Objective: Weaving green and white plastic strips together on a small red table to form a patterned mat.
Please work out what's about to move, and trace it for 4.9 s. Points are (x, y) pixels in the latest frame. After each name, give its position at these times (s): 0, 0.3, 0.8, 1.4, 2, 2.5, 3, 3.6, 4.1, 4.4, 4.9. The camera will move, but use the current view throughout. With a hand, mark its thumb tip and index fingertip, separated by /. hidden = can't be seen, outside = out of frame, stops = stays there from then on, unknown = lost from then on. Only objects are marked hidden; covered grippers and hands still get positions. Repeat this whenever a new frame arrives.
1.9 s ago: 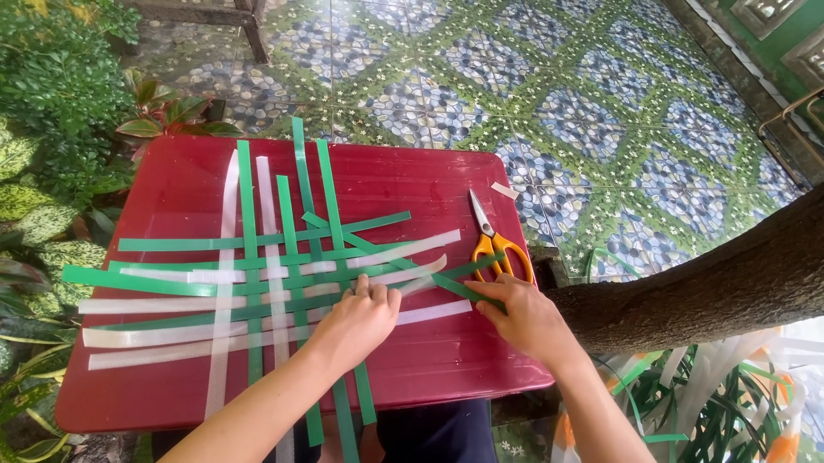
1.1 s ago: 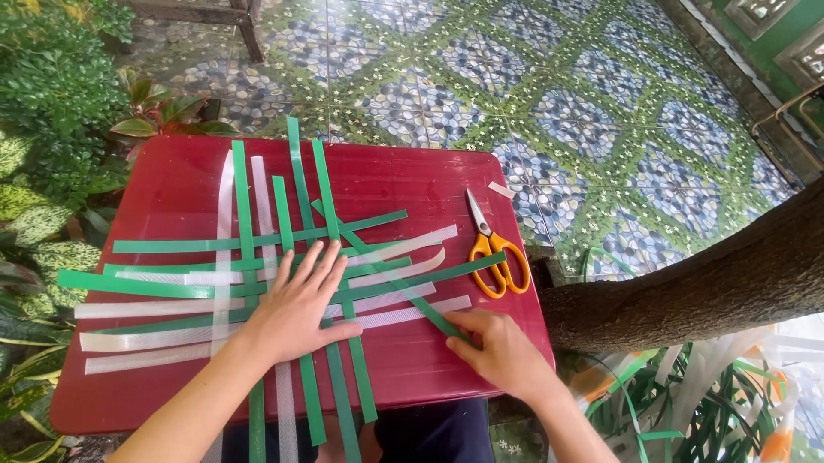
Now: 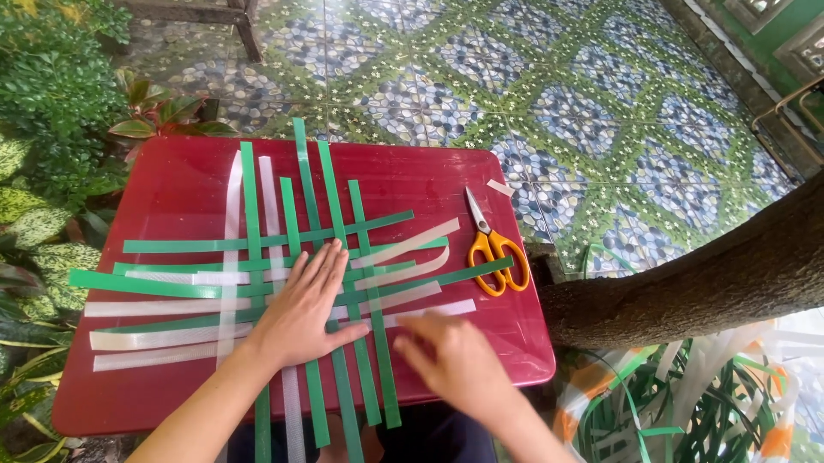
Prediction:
woven mat of green and white strips: (294, 288) (306, 290) (309, 290) (307, 289) (303, 291) (304, 290) (305, 293) (305, 294) (312, 287) (315, 280) (321, 281)
green plastic strip: (375, 304) (379, 308) (380, 309) (374, 310) (379, 307) (379, 303) (381, 305) (384, 308) (394, 296) (401, 286) (399, 293)
left hand: (371, 329)/(349, 251) (381, 349)/(354, 258) (362, 362)/(342, 266) (367, 359)/(348, 269) (337, 338)/(326, 270) (8, 381)/(37, 368) (143, 331)/(134, 343) (165, 321)/(154, 292) (156, 320)/(148, 298) (162, 320)/(168, 304) (241, 308)/(175, 267)
right hand: (398, 338)/(393, 320) (396, 321)/(395, 287) (393, 297)/(388, 282) (384, 304)/(378, 281) (396, 287)/(396, 272) (501, 341)/(500, 322) (455, 295)/(456, 287) (442, 283)/(446, 253) (491, 273)/(461, 252) (498, 292)/(451, 254) (408, 294)/(411, 267)

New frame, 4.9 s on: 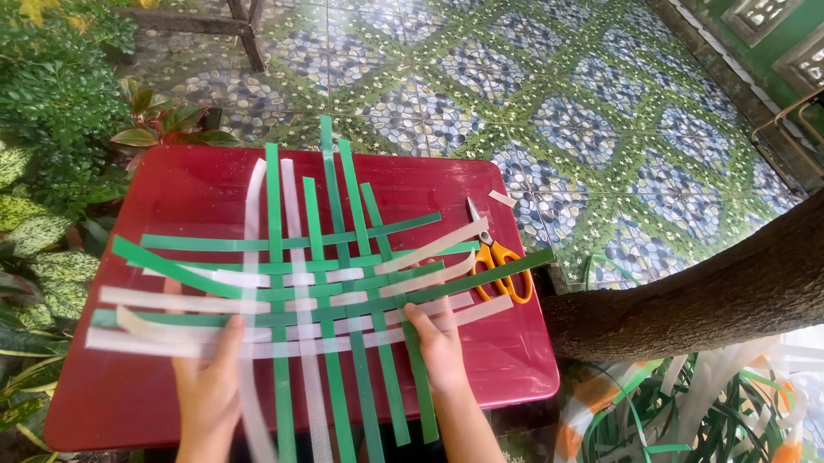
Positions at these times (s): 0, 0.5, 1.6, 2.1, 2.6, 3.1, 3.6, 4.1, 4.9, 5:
woven mat of green and white strips: (321, 293) (327, 297) (335, 303) (335, 304) (334, 303) (341, 305) stops
green plastic strip: (399, 306) (396, 310) (415, 315) (414, 316) (414, 315) (419, 312) (420, 316) stops
left hand: (238, 321)/(172, 279) (255, 319)/(231, 278) (126, 331)/(14, 347) (307, 254)/(321, 203) (316, 247)/(321, 211) (317, 269)/(335, 245) (369, 291)/(340, 244) stops
right hand: (409, 306)/(412, 278) (406, 309)/(406, 277) (420, 312)/(418, 294) (420, 314)/(419, 288) (420, 314)/(418, 296) (425, 313)/(425, 291) (486, 309)/(518, 298) (416, 307)/(429, 298) (407, 296)/(424, 305) (405, 295)/(424, 302)

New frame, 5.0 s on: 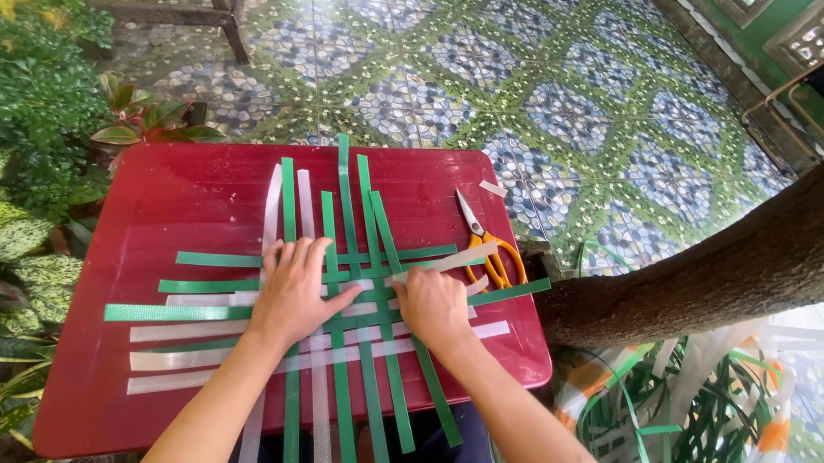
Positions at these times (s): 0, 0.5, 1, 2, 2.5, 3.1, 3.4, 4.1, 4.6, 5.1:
woven mat of green and white strips: (333, 304) (334, 303) (332, 304) (332, 306) (331, 304) (332, 306) (331, 306) (321, 299) stops
green plastic strip: (408, 314) (408, 314) (412, 316) (415, 320) (403, 318) (401, 319) (401, 320) (391, 315) (387, 305) (387, 306)
left hand: (361, 291)/(331, 243) (363, 288)/(328, 243) (362, 289)/(331, 244) (361, 290)/(330, 244) (362, 289)/(331, 243) (365, 296)/(329, 245) (361, 294)/(326, 248) (352, 287)/(320, 244) (341, 288)/(304, 235) (334, 285)/(307, 238)
right hand: (396, 288)/(415, 295) (398, 292)/(413, 294) (377, 265)/(389, 255) (418, 310)/(424, 270) (403, 307)/(404, 268) (399, 318)/(402, 251) (399, 318)/(401, 260) (394, 314)/(389, 263) (343, 301)/(355, 250) (327, 294)/(342, 238)

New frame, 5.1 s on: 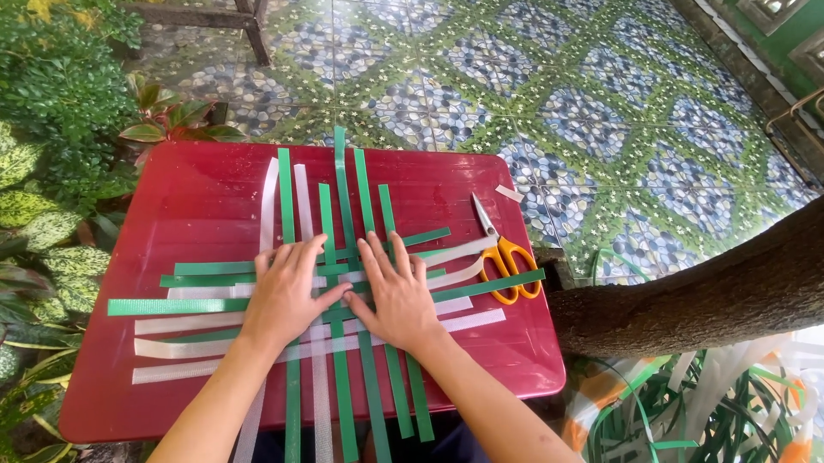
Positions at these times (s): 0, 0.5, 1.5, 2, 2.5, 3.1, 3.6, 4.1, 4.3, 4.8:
left hand: (351, 285)/(326, 238) (346, 283)/(330, 240) (348, 278)/(327, 241) (350, 275)/(328, 242) (352, 273)/(328, 242) (346, 271)/(329, 245) (345, 272)/(328, 245) (344, 274)/(328, 244) (345, 275)/(331, 245) (337, 356)/(327, 304)
right hand: (344, 295)/(361, 240) (342, 293)/(356, 239) (348, 286)/(354, 249) (350, 284)/(354, 251) (350, 283)/(356, 253) (352, 283)/(357, 261) (374, 282)/(366, 270) (431, 354)/(421, 340) (443, 358)/(441, 348) (410, 374)/(416, 344)

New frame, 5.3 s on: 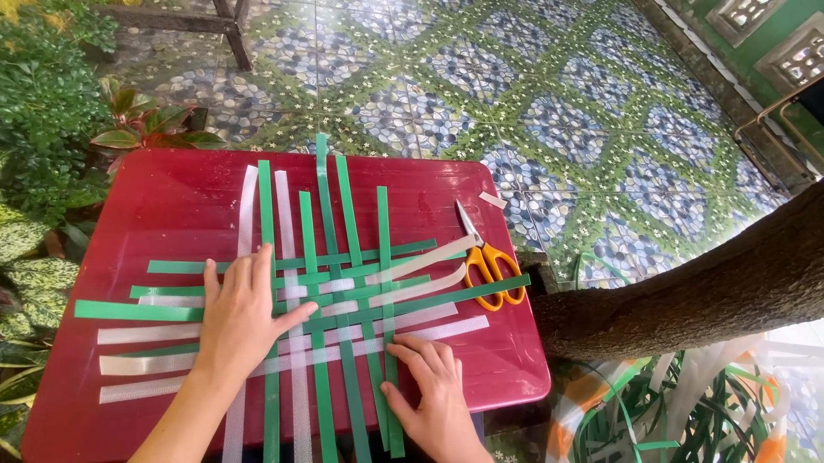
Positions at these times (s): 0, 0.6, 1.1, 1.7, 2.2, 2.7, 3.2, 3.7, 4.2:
left hand: (316, 308)/(268, 246) (350, 309)/(329, 247) (361, 302)/(343, 242) (361, 298)/(343, 244) (362, 299)/(343, 244) (362, 300)/(343, 245) (361, 300)/(343, 247) (362, 303)/(344, 249) (361, 401)/(334, 322)
right hand: (384, 383)/(387, 348) (374, 389)/(394, 342) (391, 384)/(400, 337) (403, 373)/(420, 323) (410, 363)/(414, 332) (390, 367)/(396, 331) (385, 367)/(395, 327) (384, 381)/(403, 330) (408, 371)/(410, 340)

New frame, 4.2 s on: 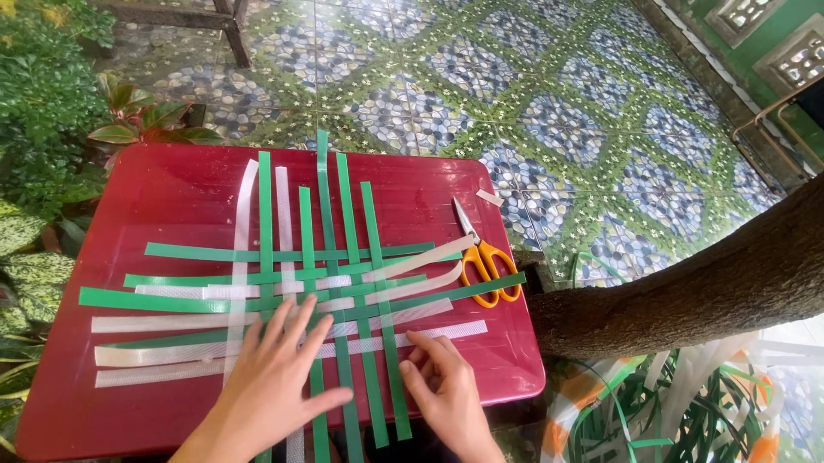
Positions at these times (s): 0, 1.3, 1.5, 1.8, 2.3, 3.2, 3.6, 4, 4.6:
woven mat of green and white strips: (312, 301) (281, 268) stops
green plastic strip: (385, 307) (353, 263) (354, 265) (354, 264) (352, 263) (351, 262) (351, 261) (355, 265) (351, 268)
left hand: (357, 394)/(330, 316) (317, 349)/(291, 282) (317, 349)/(292, 282) (317, 348)/(292, 282) (316, 349)/(292, 282) (317, 349)/(292, 280) (311, 346)/(289, 281) (220, 306)/(222, 271) (242, 297)/(195, 259)
right hand: (403, 365)/(406, 334) (366, 369)/(401, 312) (333, 459)/(372, 349) (332, 455)/(374, 344) (330, 453)/(370, 347) (330, 450)/(370, 340) (336, 449)/(369, 341) (357, 429)/(375, 342) (353, 283)/(368, 248)

